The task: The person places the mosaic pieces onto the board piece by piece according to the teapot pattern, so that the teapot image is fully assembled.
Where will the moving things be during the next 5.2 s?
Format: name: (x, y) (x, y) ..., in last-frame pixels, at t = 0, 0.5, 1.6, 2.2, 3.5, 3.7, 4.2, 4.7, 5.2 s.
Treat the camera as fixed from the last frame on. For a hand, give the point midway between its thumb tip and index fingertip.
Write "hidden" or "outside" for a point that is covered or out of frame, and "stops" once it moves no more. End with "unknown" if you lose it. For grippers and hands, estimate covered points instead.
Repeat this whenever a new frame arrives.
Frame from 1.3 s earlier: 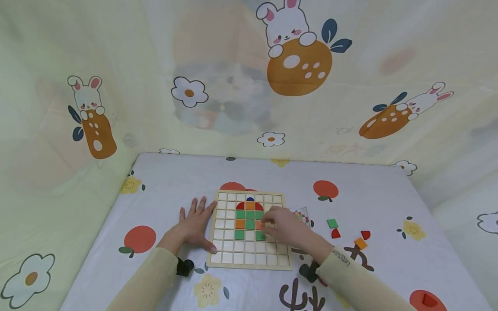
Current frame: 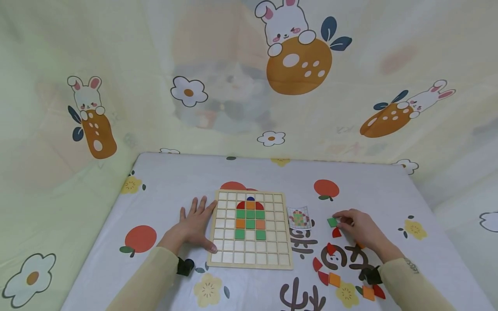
green square tile: (333, 222) (334, 220) (303, 227) (267, 238) (251, 246) stops
right hand: (340, 219) (341, 220) (311, 227) (277, 236) (262, 244) (262, 244) (261, 244) (268, 239) (320, 233)

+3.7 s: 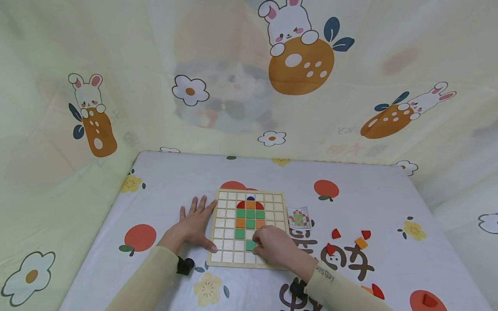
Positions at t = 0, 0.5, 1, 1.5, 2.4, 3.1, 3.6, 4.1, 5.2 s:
orange square tile: (334, 280) (334, 280) (334, 280) (334, 280) (335, 280) (337, 276) (326, 255) (288, 242) (262, 246)
right hand: (262, 244) (261, 243) (268, 239) (320, 233) (342, 277) (343, 274) (334, 254) (298, 241) (272, 245)

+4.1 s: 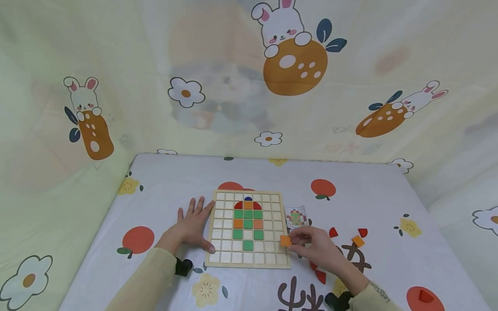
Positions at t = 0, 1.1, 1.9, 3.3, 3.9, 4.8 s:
orange square tile: (286, 241) (260, 246) stops
right hand: (295, 240) (270, 245) (269, 244) (374, 236) (365, 238) (358, 241)

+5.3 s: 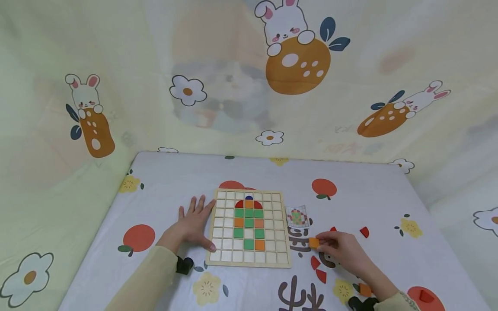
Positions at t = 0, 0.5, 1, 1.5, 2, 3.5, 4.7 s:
orange square tile: (314, 243) (278, 244) (256, 243) (241, 244) stops
right hand: (322, 241) (287, 241) (264, 242) (252, 243) (250, 243) (280, 232) (369, 273)

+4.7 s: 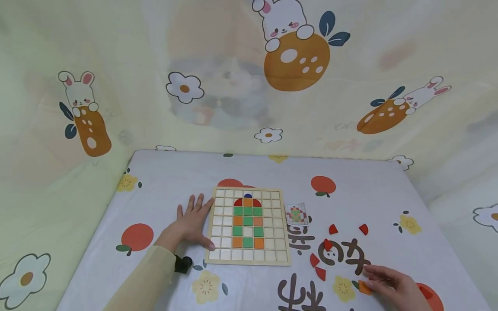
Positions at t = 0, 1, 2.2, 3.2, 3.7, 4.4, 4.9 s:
orange square tile: (364, 288) (364, 288) (364, 288) (365, 286) (364, 283) (322, 251) (278, 238)
red quarter-circle tile: hidden (374, 285) (354, 262) stops
right hand: (368, 270) (373, 282) (356, 259) (368, 282) (370, 281) (330, 250) (287, 236)

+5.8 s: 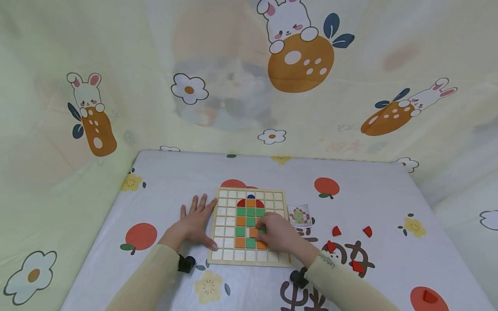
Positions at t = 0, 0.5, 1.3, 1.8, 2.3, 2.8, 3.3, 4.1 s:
right hand: (263, 232) (261, 231) (262, 229) (308, 220) (340, 234) (336, 243) (336, 245) (333, 248)

